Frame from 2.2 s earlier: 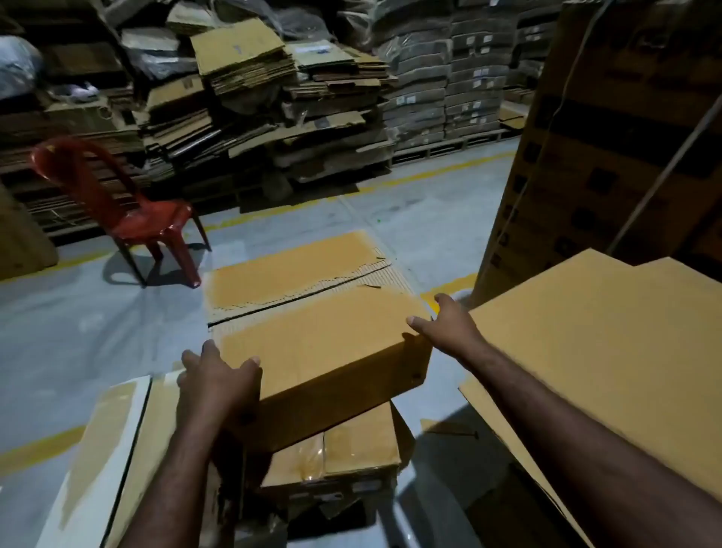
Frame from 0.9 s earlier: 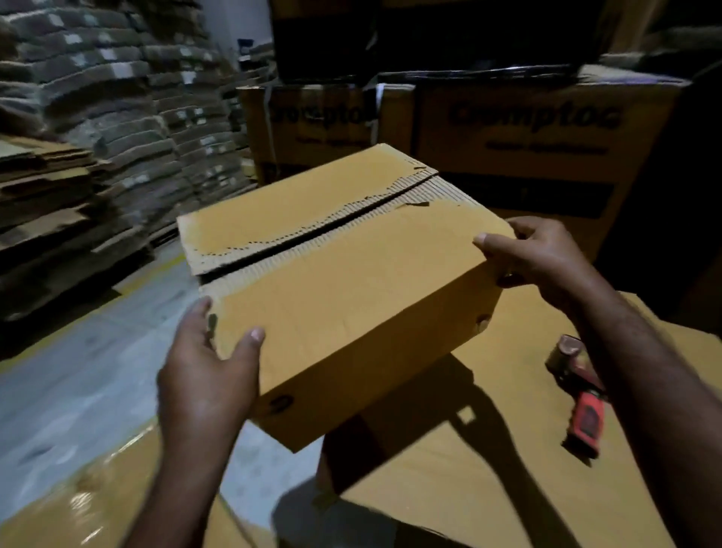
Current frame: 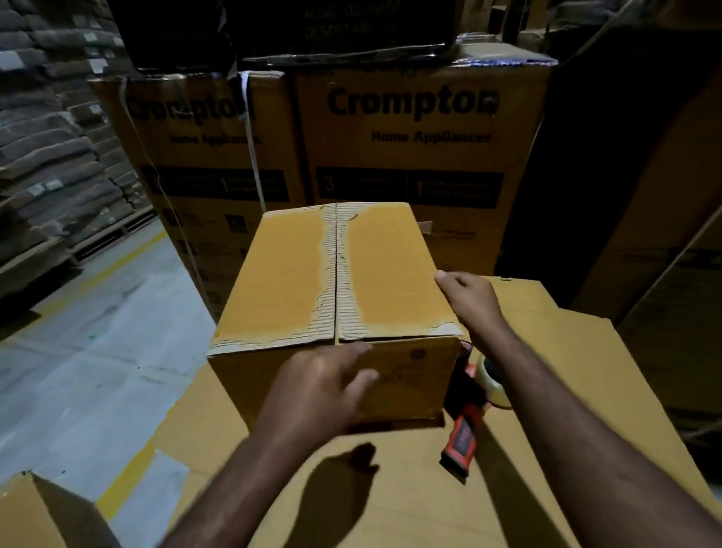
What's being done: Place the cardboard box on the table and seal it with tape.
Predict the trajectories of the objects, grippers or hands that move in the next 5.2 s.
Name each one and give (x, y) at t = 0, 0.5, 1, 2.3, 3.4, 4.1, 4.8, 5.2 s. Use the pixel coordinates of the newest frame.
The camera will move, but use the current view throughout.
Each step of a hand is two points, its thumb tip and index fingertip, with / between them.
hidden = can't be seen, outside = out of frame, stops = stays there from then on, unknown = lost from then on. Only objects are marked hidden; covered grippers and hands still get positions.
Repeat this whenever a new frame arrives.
brown cardboard box: (338, 316) (343, 322) (402, 335) stops
red and black tape dispenser: (474, 407) (481, 399) (535, 319) (425, 227) (389, 203) (378, 215) stops
left hand: (377, 372)/(376, 339) (359, 341)/(370, 305) (298, 267)/(276, 238) (372, 177)/(392, 226) (370, 197)/(372, 198) (375, 216)/(372, 217) (373, 224)/(366, 236) (372, 229)/(368, 239)
right hand: (440, 273)/(435, 279) (461, 401)/(463, 413) (508, 332)/(517, 326) (414, 290)/(440, 266) (385, 254)/(410, 229) (379, 258)/(398, 232) stops

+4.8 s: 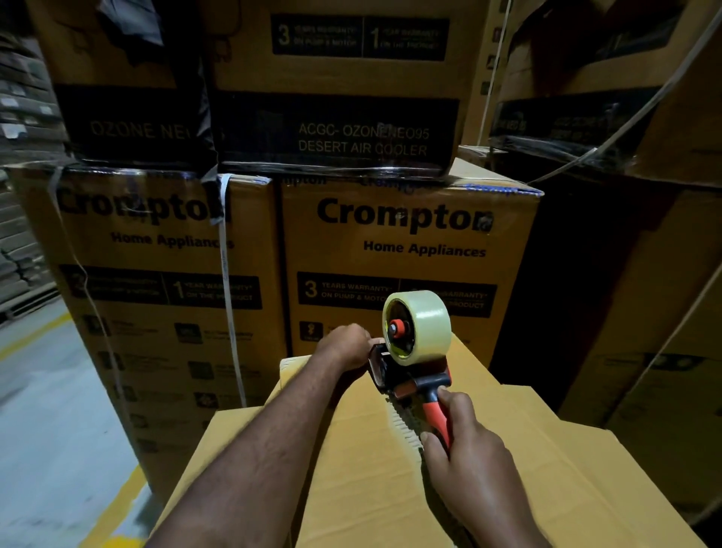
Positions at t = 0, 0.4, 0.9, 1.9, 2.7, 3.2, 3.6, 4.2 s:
brown cardboard box: (400, 463) (400, 463) (400, 463) (400, 463) (400, 463) (409, 481) (399, 484) (401, 479)
red and black tape dispenser: (413, 362) (414, 360) (420, 367) (469, 456) (471, 467) (502, 520) outside outside
left hand: (374, 343)/(367, 359) (373, 349)/(369, 362) (383, 344)/(370, 354) (401, 370)/(391, 339) outside/(444, 530) outside outside/(447, 532) outside/(459, 546)
right hand: (420, 425)/(439, 384) (421, 420)/(437, 387) (437, 430)/(445, 391) outside/(502, 493) outside/(513, 506) outside/(539, 536) outside outside

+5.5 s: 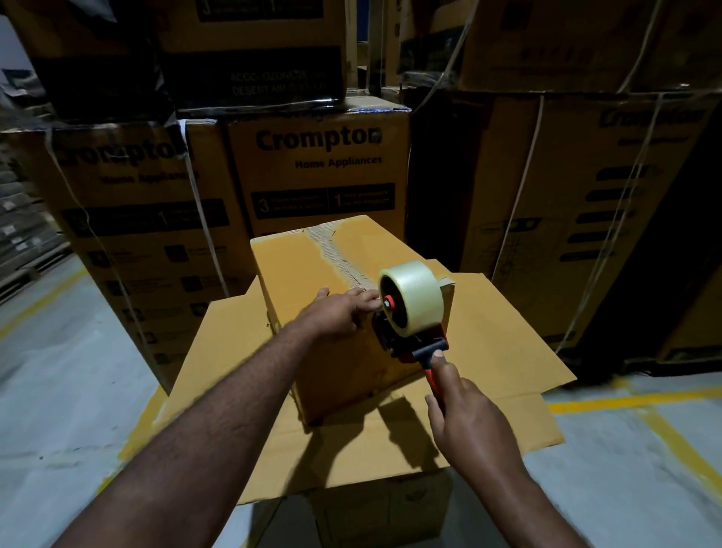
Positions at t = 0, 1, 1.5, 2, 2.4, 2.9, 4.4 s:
brown cardboard box: (347, 311) (342, 307) (343, 302) (365, 313) (359, 311) (398, 290) (398, 290)
red and black tape dispenser: (412, 322) (397, 327) (457, 315) (428, 279) (411, 253) (375, 222) (353, 257)
left hand: (349, 326)/(382, 301) (367, 327)/(375, 303) (387, 305)/(377, 291) (352, 324)/(371, 303) (336, 276)/(347, 273) (314, 225)/(353, 251) (266, 269)/(269, 268)
right hand: (425, 386)/(440, 340) (420, 396)/(429, 343) (458, 362)/(473, 335) (432, 323)/(445, 293) (415, 291)/(426, 267) (407, 275)/(404, 234) (393, 304)/(383, 265)

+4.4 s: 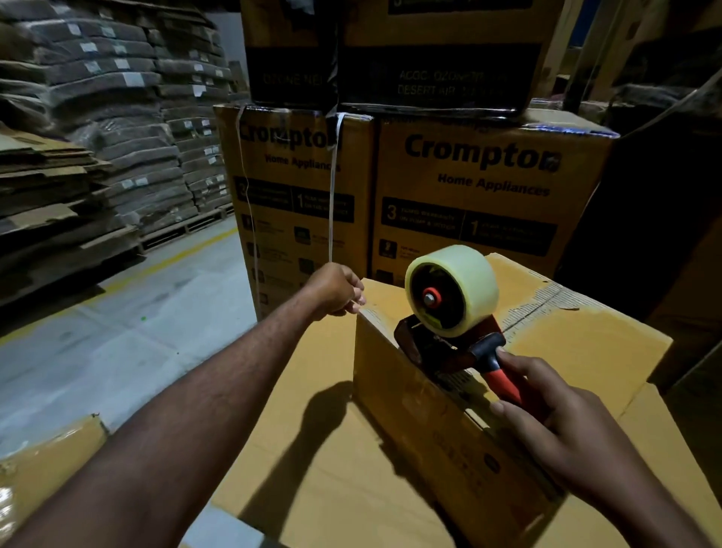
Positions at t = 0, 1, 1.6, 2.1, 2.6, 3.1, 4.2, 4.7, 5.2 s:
brown cardboard box: (502, 390) (502, 390) (502, 390) (531, 375) (524, 360) (513, 361) (517, 389) (519, 393) (505, 381)
red and black tape dispenser: (453, 328) (458, 334) (461, 336) (470, 332) (468, 311) (486, 345) (527, 442) (532, 479) (508, 447)
left hand: (359, 288)/(363, 288) (339, 305)/(341, 295) (380, 294)/(374, 312) (382, 276)/(352, 276) (419, 297)/(404, 300) (440, 301)/(413, 254) (486, 383)/(493, 365) (500, 408)/(503, 364) (472, 390)/(482, 367)
right hand: (490, 414)/(493, 360) (494, 420)/(499, 359) (517, 408)/(507, 340) (491, 406)/(494, 347) (487, 369)/(487, 329) (501, 419)/(514, 360) outside/(566, 493) outside/(575, 532) outside/(548, 489)

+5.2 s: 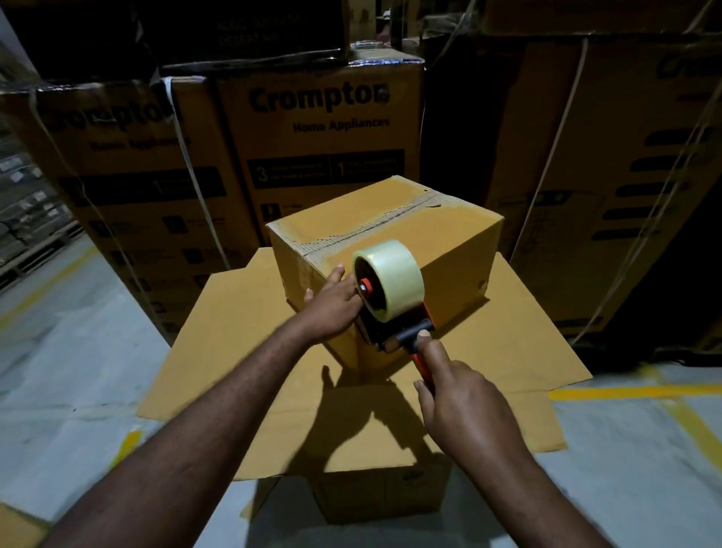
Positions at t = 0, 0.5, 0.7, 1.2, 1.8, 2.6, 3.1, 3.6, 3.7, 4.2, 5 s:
brown cardboard box: (386, 271) (382, 270) (383, 270) (381, 270) (365, 313) (371, 307) stops
red and black tape dispenser: (393, 307) (401, 311) (403, 324) (445, 340) (422, 254) (476, 234) (483, 222) (477, 189) (483, 185) (497, 176) (452, 173)
left hand: (366, 288)/(370, 271) (373, 285)/(379, 274) (375, 299)/(374, 272) (376, 288)/(367, 265) (257, 303)/(260, 286) (452, 204)/(460, 236) (450, 199)/(450, 222) (438, 205)/(443, 202) (444, 203)/(446, 200) (449, 188)/(447, 186) (432, 190)/(431, 193)
right hand: (412, 370)/(423, 321) (407, 377)/(421, 334) (403, 378)/(420, 339) (455, 384)/(461, 348) (431, 286)/(431, 266) (424, 298)/(473, 277) (441, 280)/(477, 255) (471, 243)/(493, 209) (477, 241)/(500, 204) (489, 231)/(514, 195) (448, 210)/(467, 185)

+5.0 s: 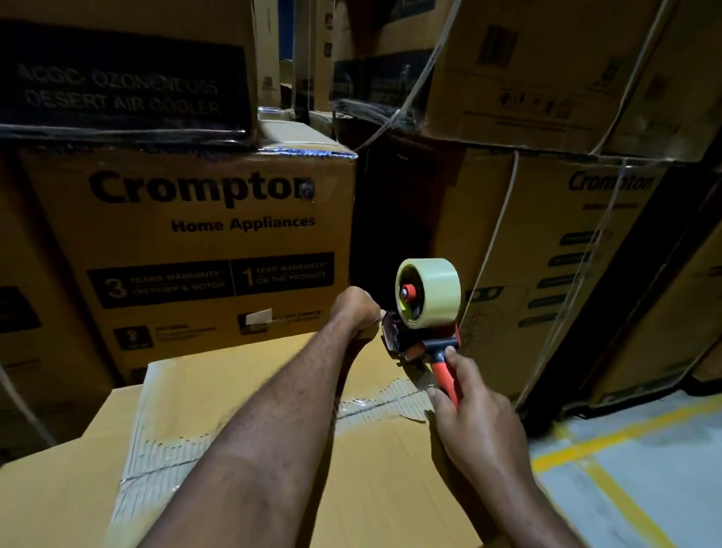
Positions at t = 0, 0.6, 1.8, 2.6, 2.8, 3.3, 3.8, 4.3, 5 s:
red and black tape dispenser: (425, 324) (434, 323) (487, 369) (512, 403) (531, 427) (585, 494) outside outside outside
left hand: (376, 311)/(376, 314) (387, 323)/(387, 334) (421, 341)/(420, 336) (463, 390)/(450, 378) (458, 386)/(447, 384) (490, 435)/(500, 424) (515, 431)/(481, 450) outside/(539, 465) outside/(556, 503)
right hand: (429, 385)/(447, 342) (441, 380)/(453, 343) (501, 449)/(511, 402) (550, 503)/(548, 445) (568, 528)/(570, 474) outside/(635, 536) outside outside outside

